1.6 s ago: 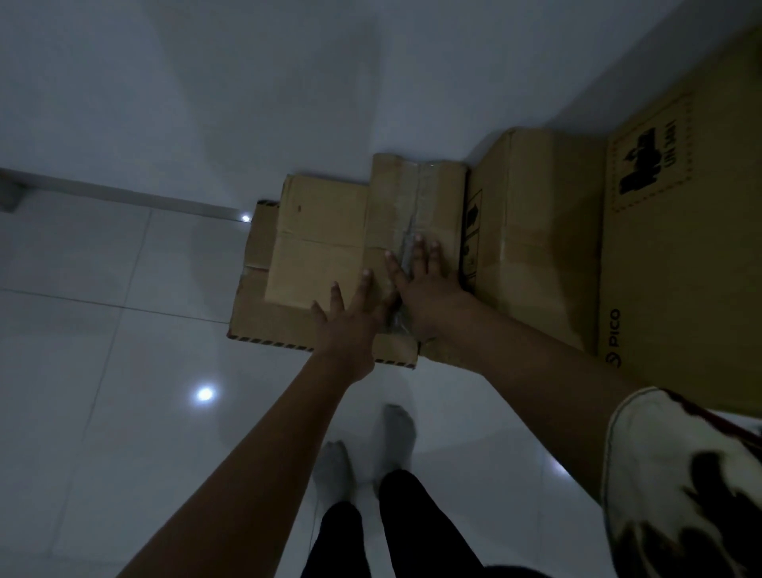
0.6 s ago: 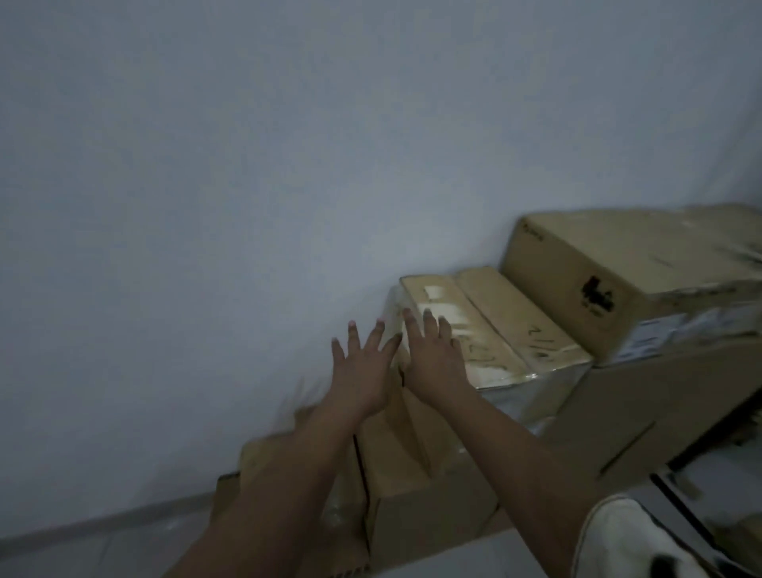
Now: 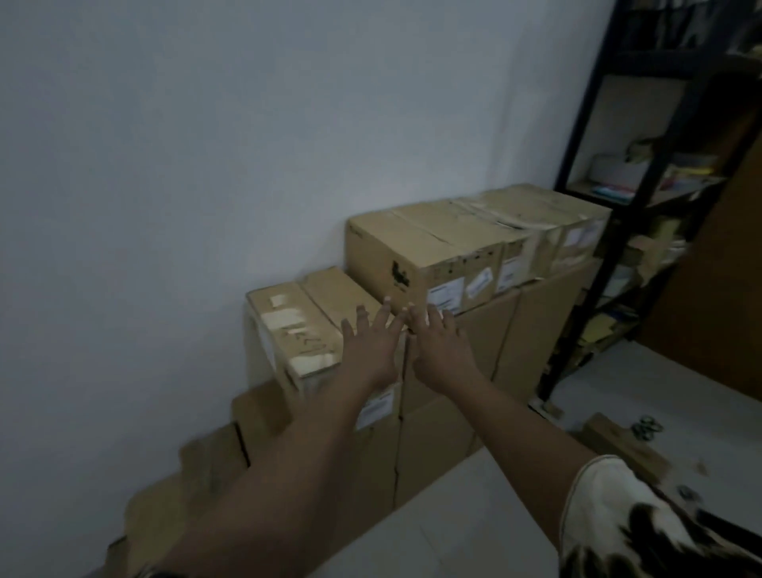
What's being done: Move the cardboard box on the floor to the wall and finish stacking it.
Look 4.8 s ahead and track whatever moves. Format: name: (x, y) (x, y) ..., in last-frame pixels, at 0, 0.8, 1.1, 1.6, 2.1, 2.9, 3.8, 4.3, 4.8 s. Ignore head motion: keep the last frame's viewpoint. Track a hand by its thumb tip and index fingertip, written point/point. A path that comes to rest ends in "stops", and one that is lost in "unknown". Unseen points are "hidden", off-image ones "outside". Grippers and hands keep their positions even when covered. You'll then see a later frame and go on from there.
small taped cardboard box with black lettering: (623, 447) (623, 447) (623, 447) (623, 447) (623, 447) (623, 447) (627, 444) (681, 425) outside
left hand: (389, 358)/(402, 303) (611, 409)/(631, 356) (631, 380)/(648, 340) (649, 359)/(675, 334) (679, 367)/(699, 347) (633, 408)/(648, 397) (624, 434)/(621, 423) (660, 415)/(684, 396) (735, 419)/outside
right hand: (416, 350)/(415, 299) (630, 413)/(648, 356) (647, 387)/(675, 340) (673, 376)/(703, 342) (692, 376)/(717, 354) (668, 414)/(689, 411) (635, 449)/(658, 446) (680, 440)/(723, 434) outside

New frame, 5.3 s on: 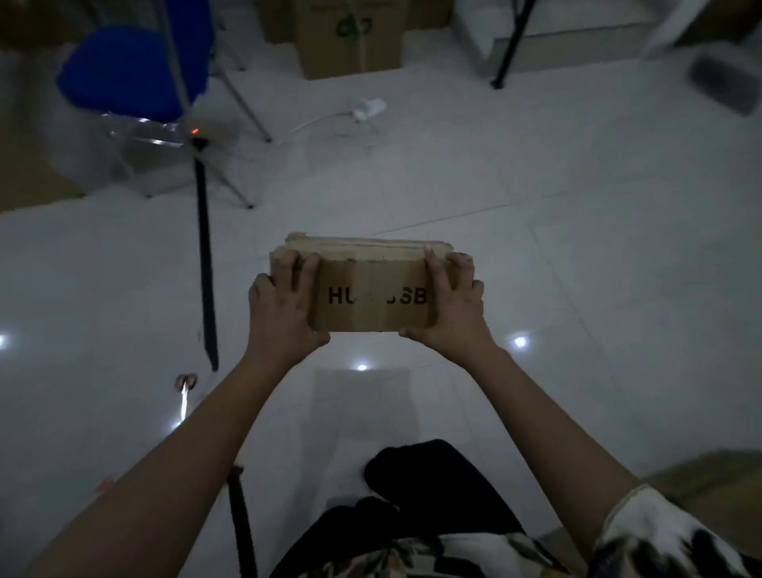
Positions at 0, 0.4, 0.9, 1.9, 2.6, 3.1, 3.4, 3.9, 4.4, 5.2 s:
small taped cardboard box with black lettering: (368, 286) (532, 241) (705, 245) outside outside outside outside outside outside outside
left hand: (325, 343)/(315, 262) (466, 280)/(490, 195) (648, 240)/(686, 178) outside outside outside outside outside outside outside
right hand: (398, 331)/(429, 247) (603, 241)/(621, 231) (757, 272)/outside outside outside outside outside outside outside outside

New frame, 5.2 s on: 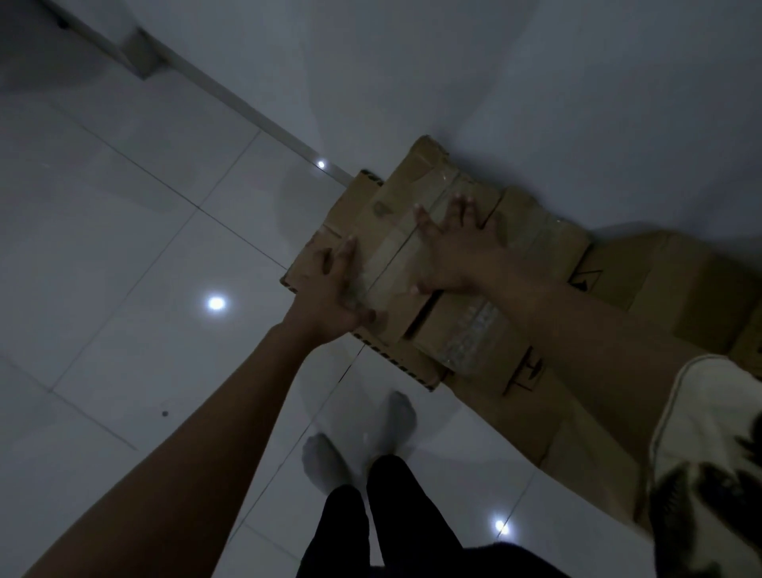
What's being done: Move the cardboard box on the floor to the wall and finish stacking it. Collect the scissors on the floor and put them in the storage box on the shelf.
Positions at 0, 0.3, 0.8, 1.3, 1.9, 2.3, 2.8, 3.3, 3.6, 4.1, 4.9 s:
small taped cardboard box with black lettering: (407, 238) (418, 237) (416, 235) (412, 259) (412, 259) (412, 259) hidden hidden hidden hidden hidden
left hand: (384, 314)/(351, 237) (395, 318)/(363, 232) (404, 312)/(364, 228) (443, 335)/(447, 267) unknown
right hand: (409, 290)/(419, 201) (422, 285)/(428, 193) (424, 280)/(431, 192) (446, 322)/(499, 271) unknown

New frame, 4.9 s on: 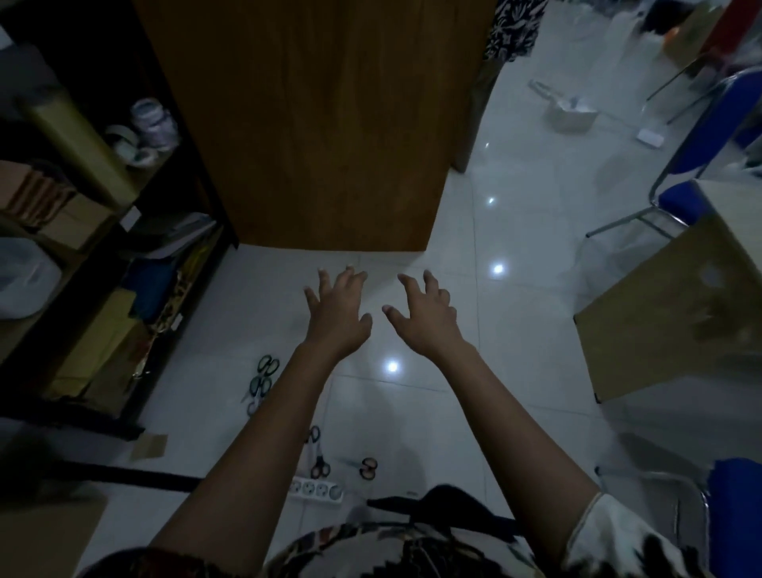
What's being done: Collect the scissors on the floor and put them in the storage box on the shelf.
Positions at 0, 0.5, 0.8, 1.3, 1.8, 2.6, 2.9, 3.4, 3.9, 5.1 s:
left hand: (366, 310)/(360, 268) (352, 210)/(334, 181) (319, 173)/(298, 146) (197, 165)/(162, 147) (142, 195)/(86, 193) (228, 299)/(201, 322) (265, 332)/(252, 358) (293, 376)/(288, 399) (317, 390)/(308, 413) (315, 397)/(314, 405)
right hand: (384, 304)/(404, 272) (359, 209)/(363, 184) (324, 167)/(316, 144) (205, 157)/(179, 139) (142, 185)/(102, 183) (214, 293)/(184, 315) (251, 336)/(234, 357) (287, 376)/(277, 394) (303, 396)/(303, 411) (311, 402)/(308, 408)

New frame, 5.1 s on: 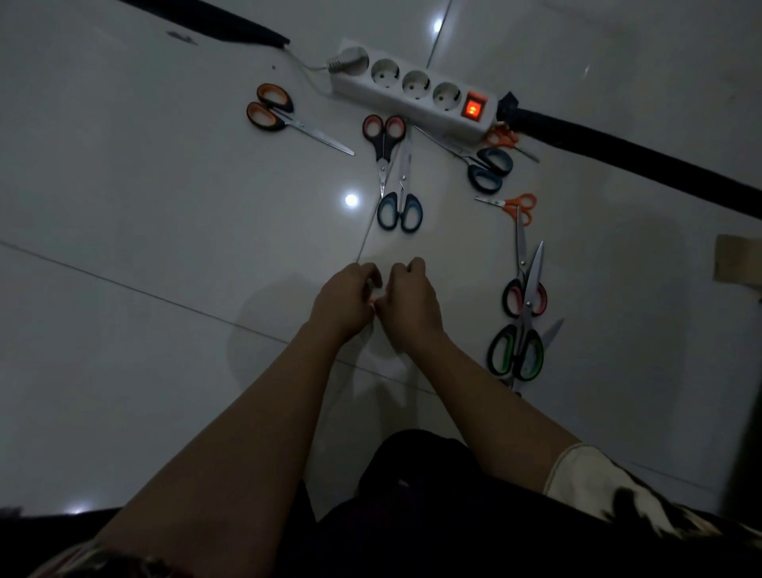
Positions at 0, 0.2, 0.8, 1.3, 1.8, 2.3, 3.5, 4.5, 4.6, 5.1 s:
small orange scissors: hidden hidden (441, 241) (547, 134) (508, 157) (488, 178) (446, 125) (460, 155) (455, 156) (452, 162)
small orange scissors: (514, 207) (514, 207) (514, 207) (508, 209) (503, 211) (473, 228) (443, 182) (444, 204) (439, 208) (433, 217)
small orange scissors: (507, 141) (507, 141) (507, 141) (507, 141) (507, 141) (507, 141) (496, 139) (482, 171) (475, 185) (476, 207)
blue-and-black-handled scissors: (476, 163) (476, 163) (476, 163) (476, 163) (476, 163) (476, 163) (476, 163) (458, 197) (451, 208) (440, 226)
left hand: (371, 305)/(376, 288) (379, 299)/(374, 291) (405, 231)/(394, 206) (498, 163)/(508, 175) (479, 176)/(483, 184) (456, 203)/(468, 200) (433, 170)/(441, 156) (451, 190)/(453, 186) (448, 193)/(449, 191) (435, 197)/(444, 197)
right hand: (384, 295)/(392, 283) (390, 280)/(401, 271) (422, 235)/(422, 222) (501, 159)/(502, 157) (533, 202)/(524, 185) (499, 232)/(500, 231) (509, 148)/(501, 137) (477, 163)/(494, 155) (476, 176)/(492, 169) (474, 210)/(490, 196)

